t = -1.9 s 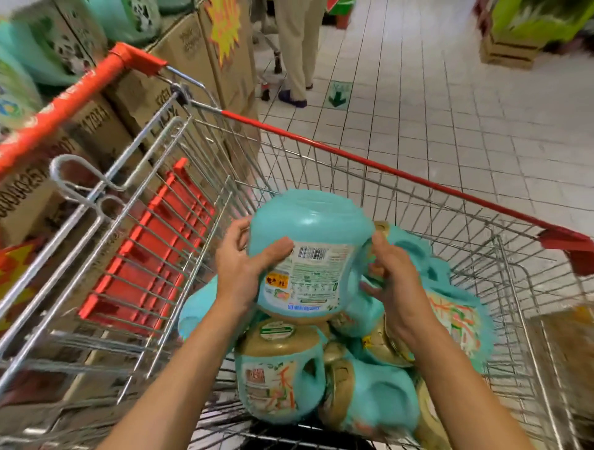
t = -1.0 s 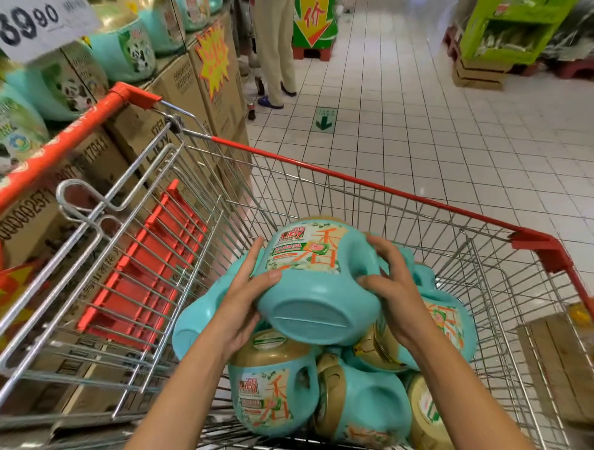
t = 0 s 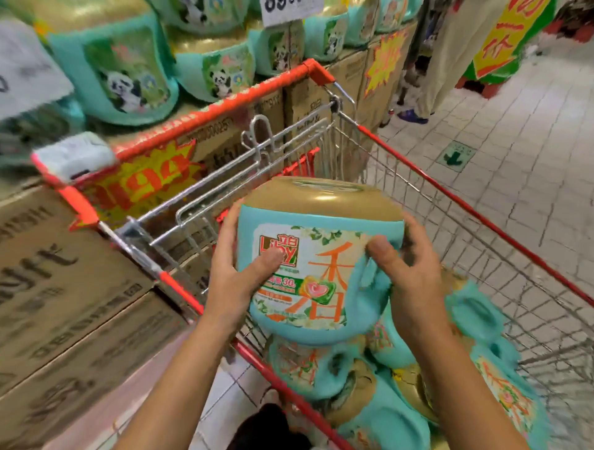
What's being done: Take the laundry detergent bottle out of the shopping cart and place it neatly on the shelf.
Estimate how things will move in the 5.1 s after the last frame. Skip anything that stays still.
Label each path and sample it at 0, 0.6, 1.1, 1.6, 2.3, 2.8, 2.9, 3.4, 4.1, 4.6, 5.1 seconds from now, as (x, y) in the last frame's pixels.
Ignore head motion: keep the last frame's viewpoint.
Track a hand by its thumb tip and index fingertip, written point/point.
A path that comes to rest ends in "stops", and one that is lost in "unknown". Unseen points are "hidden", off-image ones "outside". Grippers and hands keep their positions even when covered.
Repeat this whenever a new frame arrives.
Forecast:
teal detergent bottle with gold lid: (320, 260) outside outside outside outside outside outside outside outside hidden hidden
right hand: (359, 244)/(367, 207) outside unknown

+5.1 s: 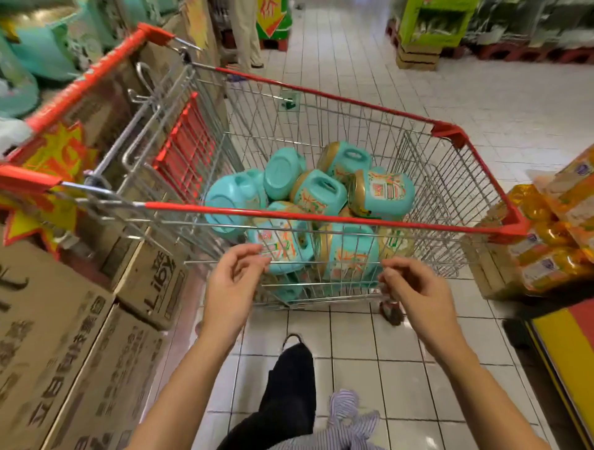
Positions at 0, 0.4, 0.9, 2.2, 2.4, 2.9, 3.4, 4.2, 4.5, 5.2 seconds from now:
teal detergent bottle with gold lid: (381, 195) (381, 195) (379, 188) (348, 189) (347, 188) (344, 135) (304, 117) outside hidden hidden
left hand: (263, 261)/(265, 251) (321, 131)/(322, 126) (370, 177)/(351, 182) (322, 174)/(301, 200) (333, 181)/(325, 196) (320, 121)/(315, 129) (266, 111)/(264, 110) unknown
right hand: (386, 273)/(380, 267) (400, 156)/(399, 154) (383, 187)/(410, 189) (347, 175)/(357, 169) (346, 173)/(356, 170) (368, 130)/(365, 139) (331, 102)/(332, 117) outside unknown

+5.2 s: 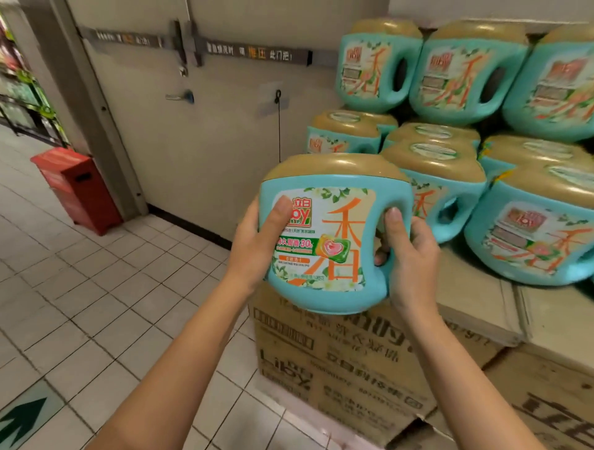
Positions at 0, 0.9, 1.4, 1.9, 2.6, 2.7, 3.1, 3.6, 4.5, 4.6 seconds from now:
teal detergent bottle with gold lid: (334, 234) (282, 163) (297, 155) (310, 156) (303, 158) (303, 158) hidden hidden hidden hidden
left hand: (291, 204)/(293, 200) (270, 157)/(286, 149) (280, 160)/(287, 146) (297, 164)/(291, 153) (305, 279)/(313, 279) (312, 314)/(319, 317) outside unknown
right hand: (392, 210)/(386, 231) (295, 180)/(334, 170) (308, 179)/(352, 175) (318, 172)/(358, 177) (371, 340)/(362, 326) (368, 421)/(360, 405) outside unknown

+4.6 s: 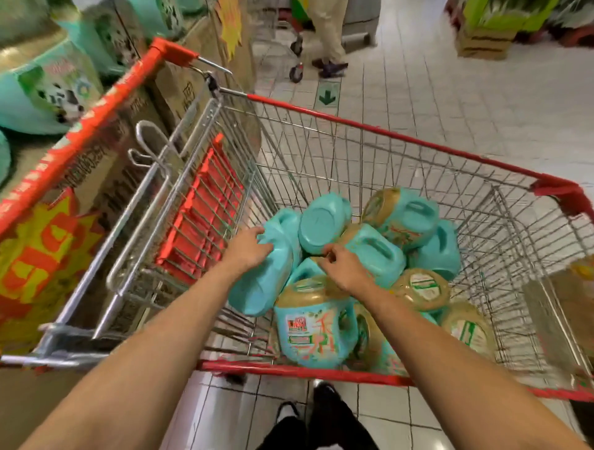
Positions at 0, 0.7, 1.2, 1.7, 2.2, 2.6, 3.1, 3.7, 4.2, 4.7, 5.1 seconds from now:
teal detergent bottle with gold lid: (261, 276) (279, 241) (311, 220) (285, 208) (267, 198) (45, 268) hidden hidden hidden hidden hidden
left hand: (268, 244)/(263, 230) (258, 235)/(255, 228) (305, 216)/(270, 182) (294, 211)/(234, 166) (211, 199)/(216, 175) outside unknown
right hand: (319, 259)/(321, 254) (310, 241)/(317, 231) (321, 217)/(342, 192) (331, 190)/(331, 168) (319, 178)/(299, 179) (115, 221)/(141, 169) unknown

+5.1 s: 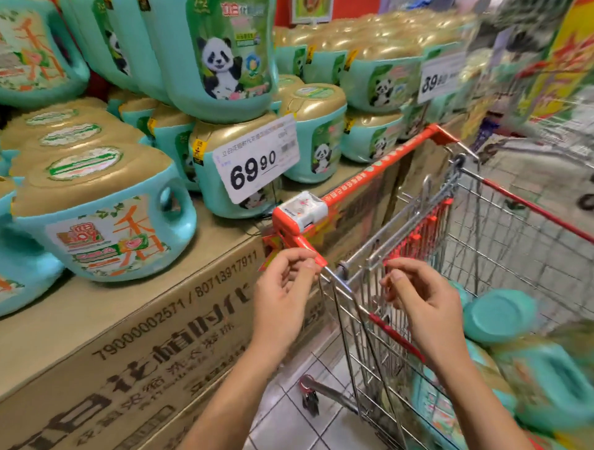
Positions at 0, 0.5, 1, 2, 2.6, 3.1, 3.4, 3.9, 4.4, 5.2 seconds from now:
teal detergent bottle with gold lid: (548, 382) (548, 382) (540, 374) outside (547, 284) (400, 325) (280, 395) outside outside outside
left hand: (318, 264)/(327, 258) (502, 284)/(506, 282) (511, 354)/(498, 356) outside (529, 259)/(486, 256) (386, 339)/(333, 316) outside/(204, 397) outside outside outside
right hand: (399, 274)/(392, 269) (593, 337)/(587, 329) (567, 385)/(579, 387) outside (568, 301)/(568, 289) (428, 297)/(416, 279) (321, 339)/(310, 321) (110, 405)/(98, 387) outside (8, 337)/(65, 256)

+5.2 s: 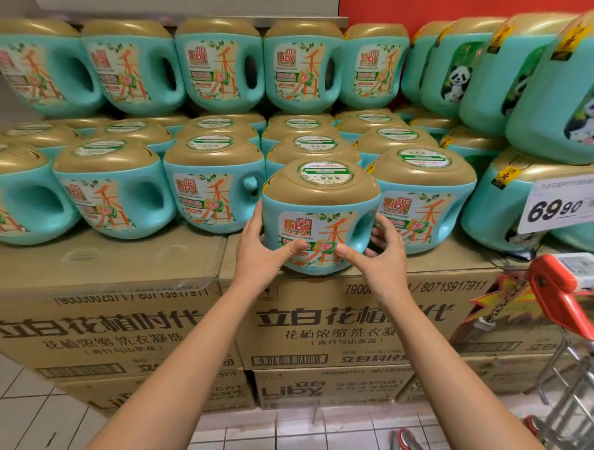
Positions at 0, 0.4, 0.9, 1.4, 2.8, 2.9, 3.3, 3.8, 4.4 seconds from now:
left hand: (310, 243)/(268, 200) (310, 240)/(261, 210) (327, 384)/(337, 379) outside outside outside outside outside outside
right hand: (335, 247)/(370, 214) (336, 245)/(369, 216) (451, 437)/(443, 433) outside outside outside outside unknown

